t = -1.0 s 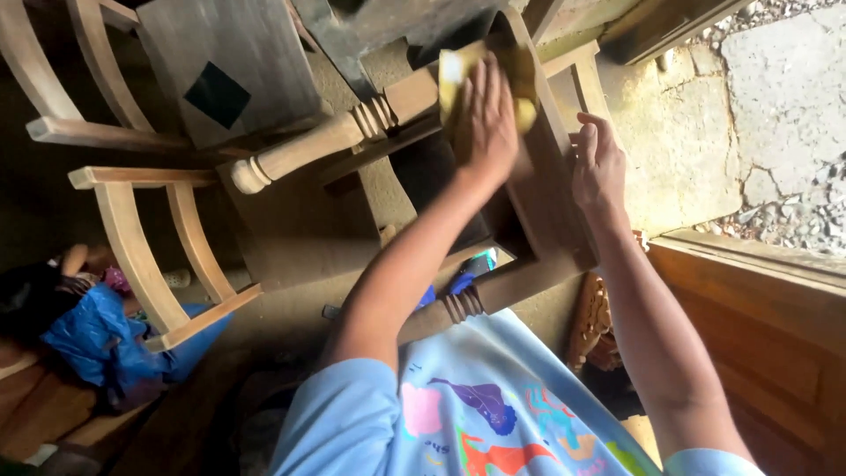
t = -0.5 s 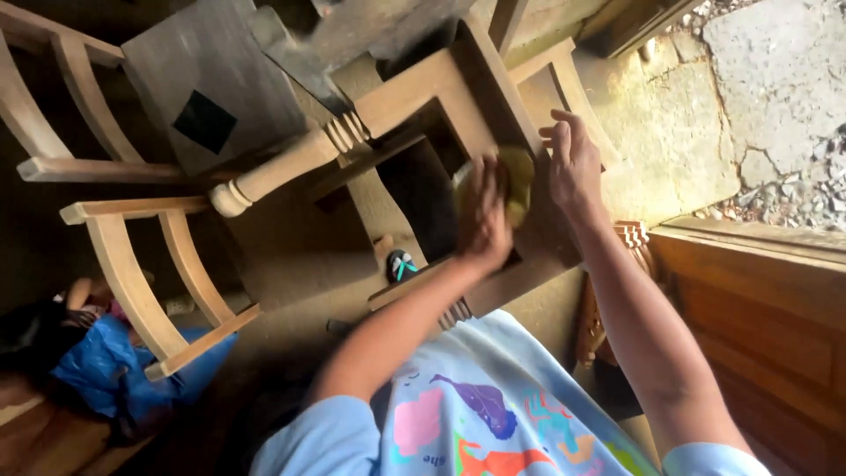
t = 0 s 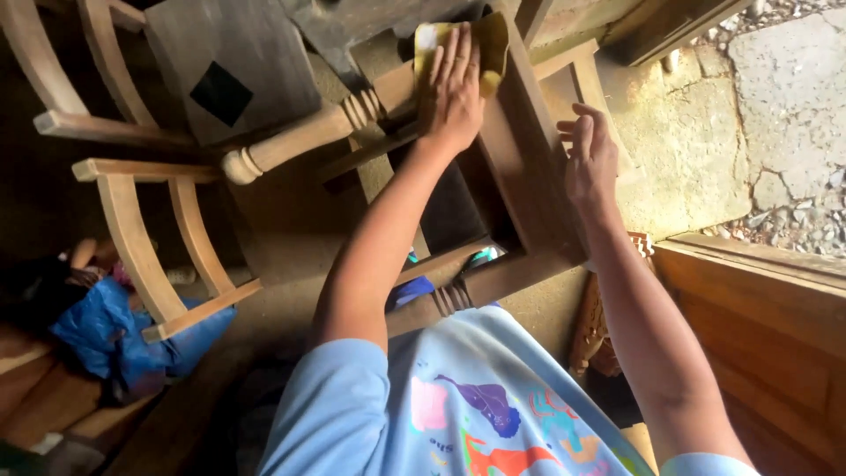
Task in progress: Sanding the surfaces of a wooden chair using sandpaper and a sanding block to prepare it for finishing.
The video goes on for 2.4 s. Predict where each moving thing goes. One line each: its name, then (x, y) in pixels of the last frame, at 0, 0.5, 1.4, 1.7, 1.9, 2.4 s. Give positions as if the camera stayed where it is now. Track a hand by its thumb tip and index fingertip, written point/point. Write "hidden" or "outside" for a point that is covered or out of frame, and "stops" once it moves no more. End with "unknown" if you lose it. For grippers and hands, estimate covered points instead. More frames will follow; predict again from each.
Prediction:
yellow sandpaper: (460, 58) (393, 231) (382, 114) (332, 109) (322, 95) (360, 79)
left hand: (474, 108)/(472, 55) (373, 250)/(375, 258) (389, 325)/(375, 303) (396, 335)/(376, 300) (399, 333)/(377, 299) (413, 327)/(392, 294)
right hand: (583, 117)/(572, 106) (433, 249)/(447, 192) (387, 136)/(369, 112) (338, 140)/(312, 94) (328, 133)/(312, 86) (363, 126)/(351, 91)

